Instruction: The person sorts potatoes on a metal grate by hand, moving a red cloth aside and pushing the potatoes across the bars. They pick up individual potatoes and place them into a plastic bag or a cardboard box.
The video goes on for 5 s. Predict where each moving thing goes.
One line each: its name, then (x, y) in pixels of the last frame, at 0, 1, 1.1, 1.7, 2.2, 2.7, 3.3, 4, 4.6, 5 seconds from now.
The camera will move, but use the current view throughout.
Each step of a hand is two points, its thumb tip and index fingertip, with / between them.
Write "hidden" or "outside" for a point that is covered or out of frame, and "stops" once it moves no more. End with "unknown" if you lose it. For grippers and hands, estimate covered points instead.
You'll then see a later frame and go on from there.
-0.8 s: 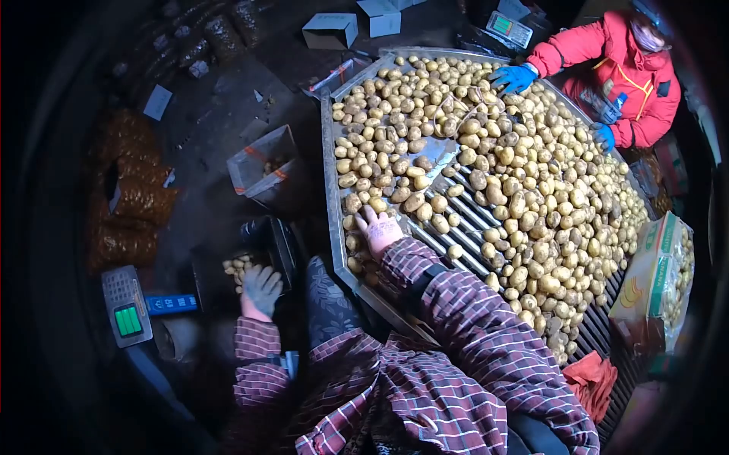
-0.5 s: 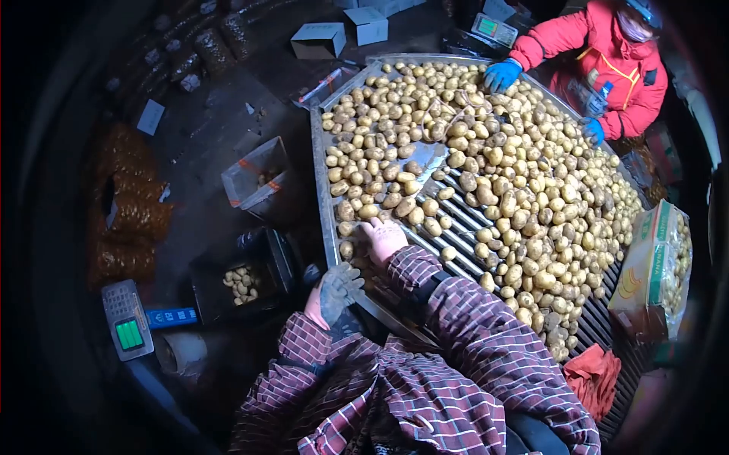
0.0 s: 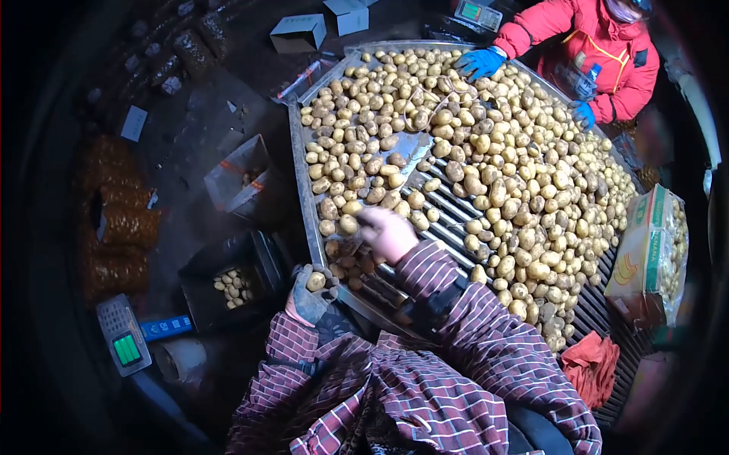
small round yellow potato: (317, 281) (278, 293) (247, 289) hidden hidden hidden hidden hidden hidden hidden
oblong yellow potato: (350, 224) (270, 272) (233, 274) hidden hidden hidden hidden hidden hidden hidden
round brownish potato: hidden hidden hidden (367, 154) (324, 140) hidden hidden hidden hidden hidden
oval yellow potato: hidden hidden hidden hidden hidden hidden hidden (434, 188) (226, 258) hidden
left hand: (305, 267)/(319, 267) (269, 280)/(267, 261) (233, 282)/(245, 271) (328, 233)/(301, 219) (327, 232)/(302, 214) (324, 232)/(300, 216) (323, 232)/(300, 215) (325, 229)/(302, 215) (327, 229)/(306, 213) (324, 230)/(300, 214)
right hand: (360, 232)/(359, 216) (339, 214)/(345, 196) (334, 185)/(341, 164) (362, 162)/(363, 146) (319, 148)/(327, 133) (448, 150)/(458, 139) (439, 158)/(433, 142) (446, 212)/(431, 181) (286, 236)/(287, 200) (489, 193)/(502, 176)

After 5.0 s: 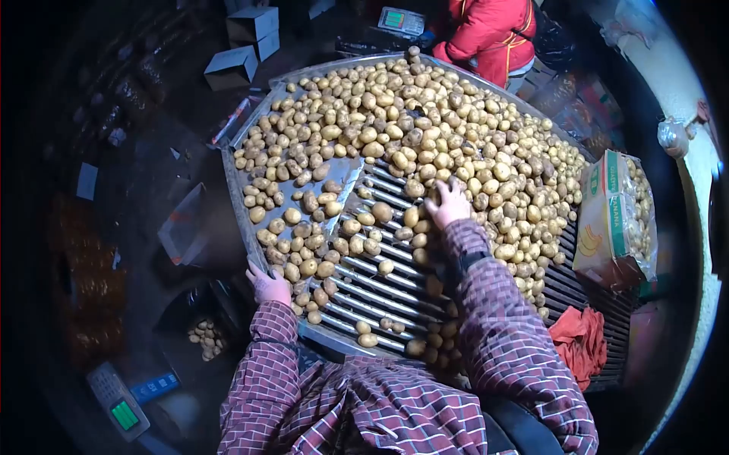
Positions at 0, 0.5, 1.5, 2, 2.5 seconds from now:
oval tan potato: hidden hidden (394, 195) (181, 324) hidden
right hand: (428, 203)/(438, 183) (409, 260)/(403, 241) (385, 211)/(386, 188) (231, 310)/(225, 269) (412, 271)/(423, 247)

